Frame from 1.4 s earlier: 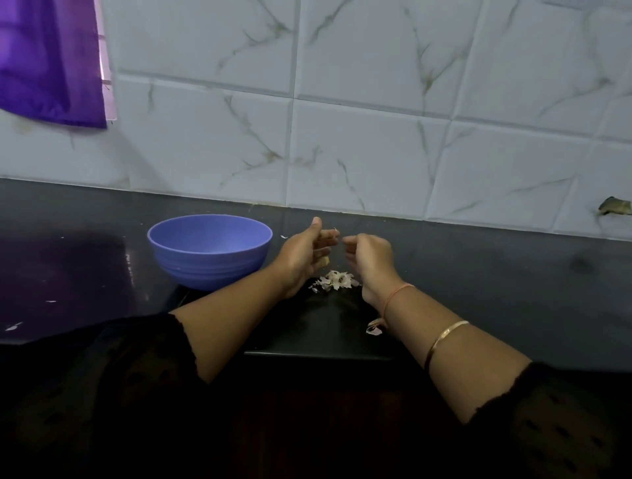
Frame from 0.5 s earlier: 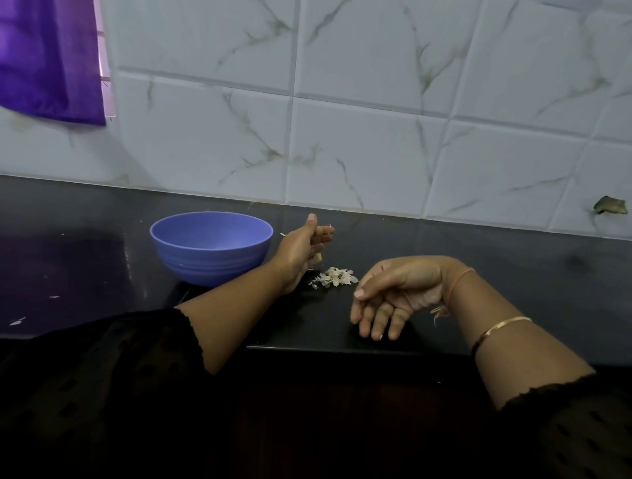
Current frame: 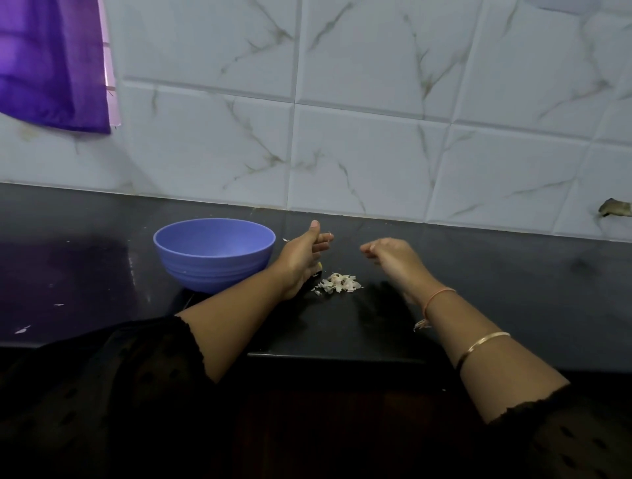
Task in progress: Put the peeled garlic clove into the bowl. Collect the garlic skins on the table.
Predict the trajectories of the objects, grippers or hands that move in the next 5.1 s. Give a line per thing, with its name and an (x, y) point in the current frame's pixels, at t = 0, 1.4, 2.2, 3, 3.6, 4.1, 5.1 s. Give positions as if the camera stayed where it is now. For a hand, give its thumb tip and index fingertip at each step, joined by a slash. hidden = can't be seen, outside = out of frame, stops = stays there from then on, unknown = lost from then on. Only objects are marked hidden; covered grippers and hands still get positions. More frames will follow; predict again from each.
pile of garlic skins: (339, 283) (322, 298) (328, 259) (285, 302) (286, 299) (285, 301) (283, 400)
left hand: (317, 223)/(335, 237) (278, 224)/(303, 219) (279, 269)/(303, 261) (270, 276)/(302, 259) (268, 276)/(299, 258) (268, 274)/(300, 258) (279, 352)/(304, 341)
right hand: (372, 247)/(358, 251) (345, 303)/(308, 284) (327, 265)/(313, 250) (281, 291)/(271, 277) (278, 260)/(276, 261) (300, 255)/(274, 253) (337, 349)/(328, 337)

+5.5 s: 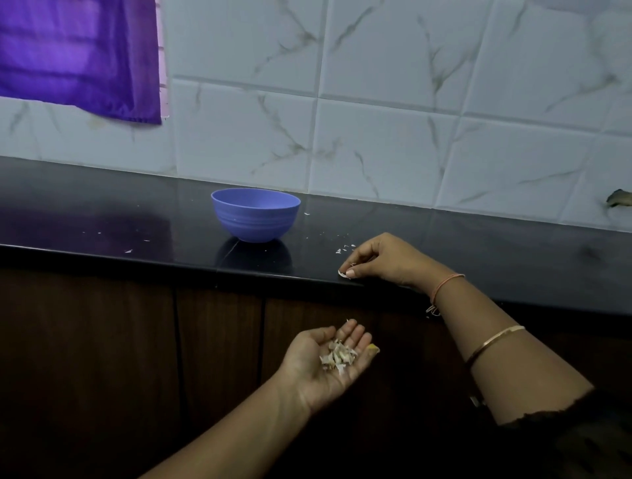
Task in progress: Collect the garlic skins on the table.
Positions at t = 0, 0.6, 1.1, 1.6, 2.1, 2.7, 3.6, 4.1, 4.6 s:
pile of garlic skins: (338, 357) (344, 338) (341, 334) (341, 334) (342, 330) (339, 328) stops
left hand: (342, 331)/(367, 328) (349, 318)/(376, 316) (349, 314)/(375, 314) (350, 316)/(376, 317) (349, 312)/(378, 318) (346, 311)/(374, 316) stops
right hand: (344, 274)/(338, 270) (353, 280)/(340, 277) (357, 250)/(351, 252) (351, 232)/(358, 253) (354, 245)/(334, 260) (341, 259)/(340, 286) (357, 231)/(342, 250) (349, 234)/(340, 250) (346, 233)/(344, 249)

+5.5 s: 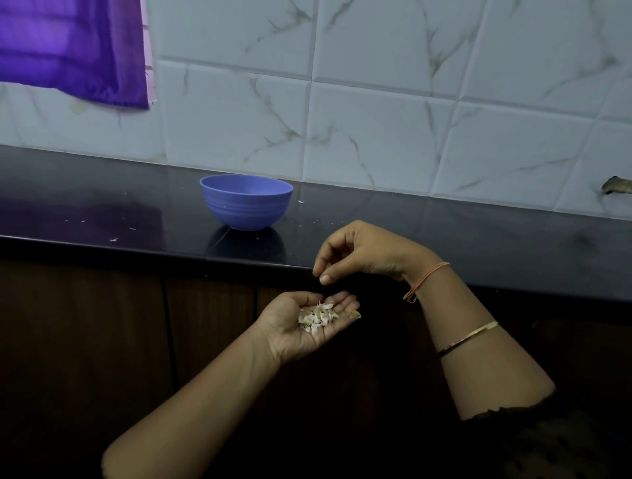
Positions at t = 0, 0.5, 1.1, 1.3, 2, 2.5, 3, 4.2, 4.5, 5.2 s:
pile of garlic skins: (318, 317) (299, 267) (311, 229) (313, 225) (315, 225) (312, 226) (307, 227) (298, 230) (293, 232) (280, 236)
left hand: (325, 301)/(353, 303) (310, 248)/(336, 242) (313, 220)/(335, 214) (316, 216)/(337, 210) (319, 212)/(337, 205) (317, 212)/(335, 204) (309, 211)/(330, 204) (297, 212)/(320, 206) (293, 215)/(314, 209) (281, 219)/(303, 212)
right hand: (322, 282)/(314, 273) (364, 215)/(343, 207) (348, 204)/(335, 196) (337, 201)/(323, 194) (305, 204)/(295, 198) (313, 209)/(304, 211) (324, 214)/(324, 220) (300, 200)/(293, 198) (347, 203)/(332, 200) (304, 226)/(303, 228)

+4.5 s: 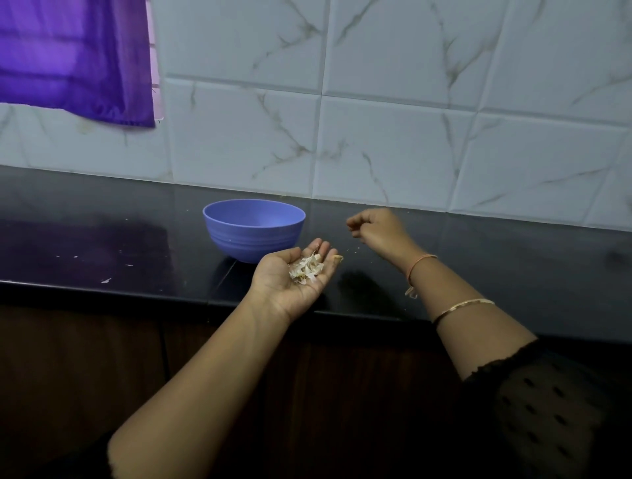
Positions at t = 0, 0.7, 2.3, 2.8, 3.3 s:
pile of garlic skins: (306, 269) (292, 275) outside outside outside
left hand: (307, 248)/(330, 243) (293, 254)/(318, 247) outside/(22, 367) unknown
right hand: (365, 230)/(347, 226) (317, 256)/(316, 257) unknown

